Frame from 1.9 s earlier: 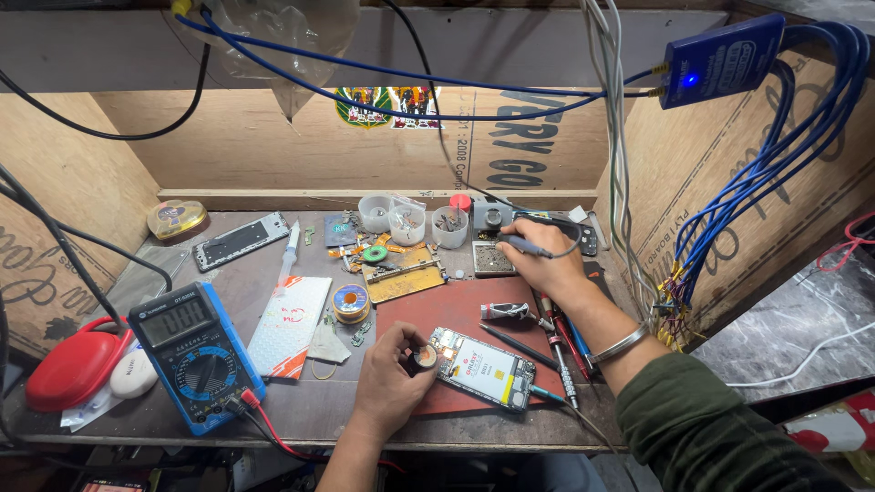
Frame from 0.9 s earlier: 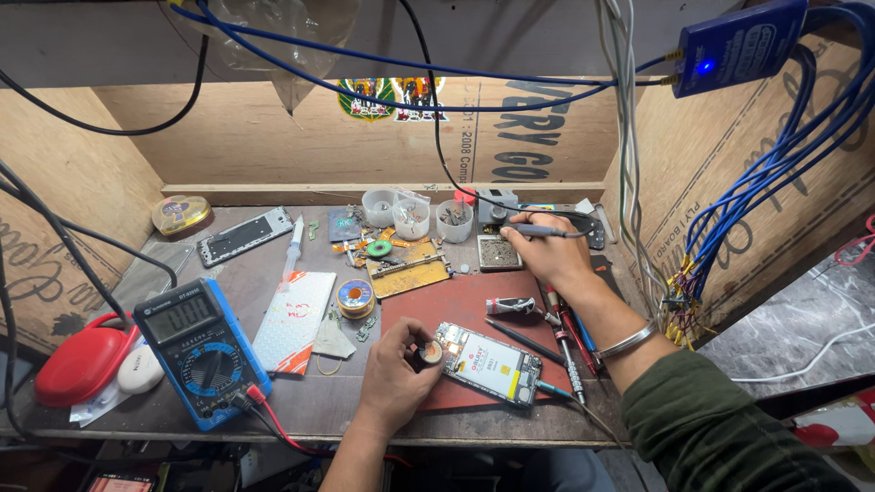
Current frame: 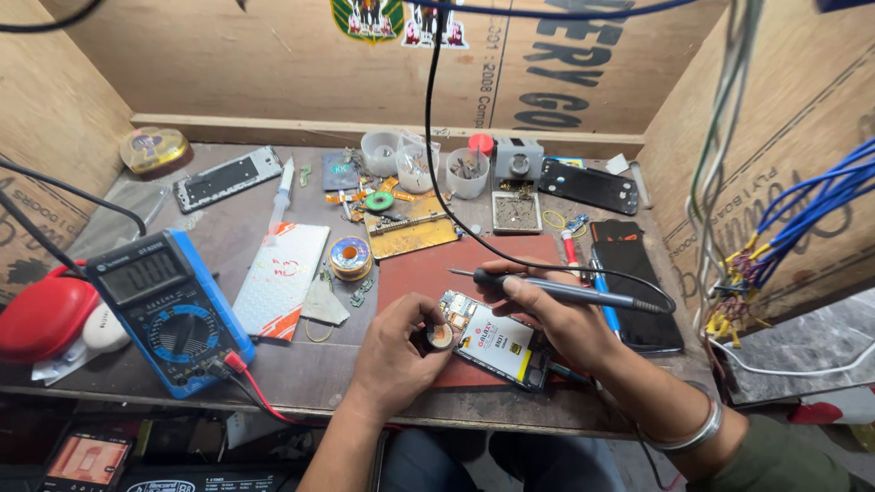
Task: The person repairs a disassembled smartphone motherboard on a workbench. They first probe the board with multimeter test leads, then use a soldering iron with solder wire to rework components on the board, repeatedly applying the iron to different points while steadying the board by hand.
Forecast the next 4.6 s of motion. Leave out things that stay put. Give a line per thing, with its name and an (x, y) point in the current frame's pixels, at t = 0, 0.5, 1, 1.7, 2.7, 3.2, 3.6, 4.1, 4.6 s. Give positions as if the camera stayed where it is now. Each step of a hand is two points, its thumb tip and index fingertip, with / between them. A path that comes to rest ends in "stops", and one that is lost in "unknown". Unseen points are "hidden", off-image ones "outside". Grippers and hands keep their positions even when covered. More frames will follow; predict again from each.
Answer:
blue-grey soldering iron: (554, 288) (563, 306) (564, 306) (564, 303) (565, 308) stops
left hand: (451, 339)/(434, 321) (449, 328)/(443, 311) (448, 323)/(445, 306) (449, 321)/(444, 305) (450, 321)/(445, 307) (453, 321)/(447, 304) stops
right hand: (511, 289)/(489, 273) (496, 307)/(496, 287) (494, 311)/(499, 294) (494, 317)/(506, 307) stops

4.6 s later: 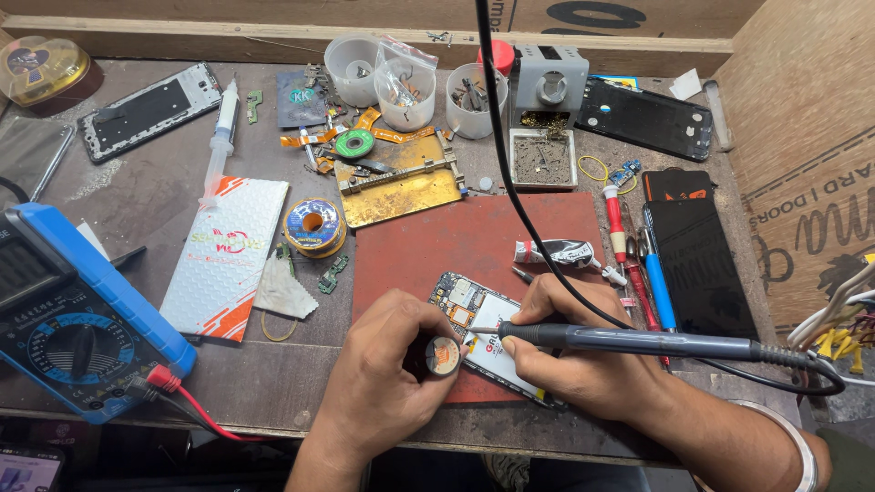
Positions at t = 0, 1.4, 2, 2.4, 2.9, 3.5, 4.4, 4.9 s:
blue-grey soldering iron: (629, 340) (641, 330) (648, 335) (641, 344) (599, 381) (608, 392) (611, 374) (623, 342)
small spool of thin wire: (439, 357) (416, 337) (433, 360) (424, 348) (447, 370) (453, 370) (422, 383) (416, 375)
left hand: (454, 354)/(442, 329) (462, 357)/(440, 322) (460, 378)/(460, 328) (448, 363)/(444, 328) (469, 385)/(449, 339) (473, 392)/(457, 351) (441, 377)/(424, 369) (437, 363)/(416, 362)
right hand: (513, 347)/(529, 327) (528, 328)/(539, 310) (534, 327)/(546, 300) (530, 327)/(534, 291) (506, 379)/(491, 310) (505, 380)/(502, 329) (524, 341)/(513, 304) (511, 330)/(498, 295)

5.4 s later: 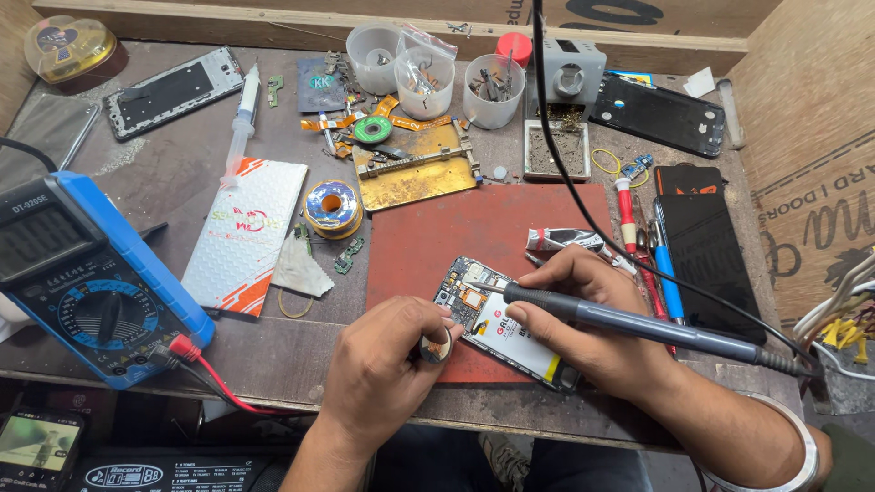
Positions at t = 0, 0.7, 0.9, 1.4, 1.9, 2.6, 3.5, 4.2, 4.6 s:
right hand: (519, 314)/(527, 292) (516, 326)/(526, 310) (516, 328)/(525, 314) (515, 327)/(524, 313) (515, 327)/(524, 310) (513, 327)/(525, 314) (510, 329)/(524, 315) (511, 326)/(522, 314) (513, 322)/(522, 307)

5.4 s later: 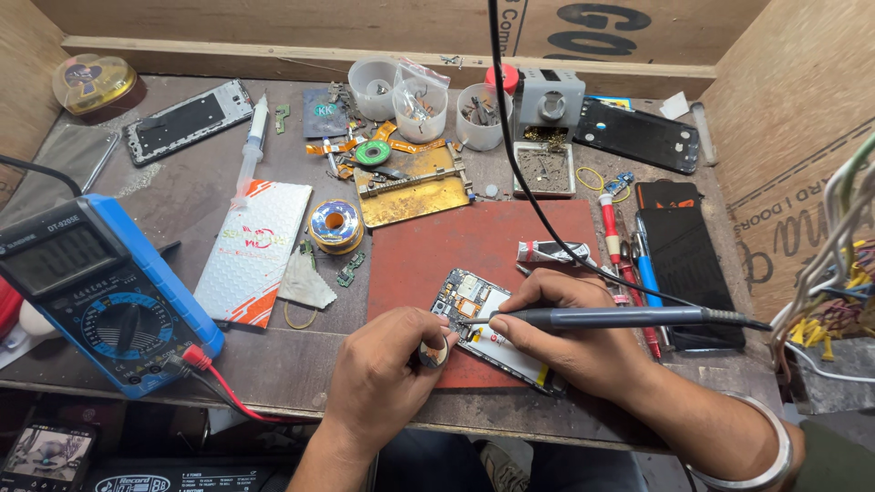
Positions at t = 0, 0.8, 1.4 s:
small spool of thin wire: (431, 355) (427, 389) (429, 383)
left hand: (455, 341)/(437, 335) (448, 378)/(429, 372) (454, 373)/(433, 368)
right hand: (500, 329)/(506, 317) (502, 349)/(510, 339) (503, 350)/(514, 338)

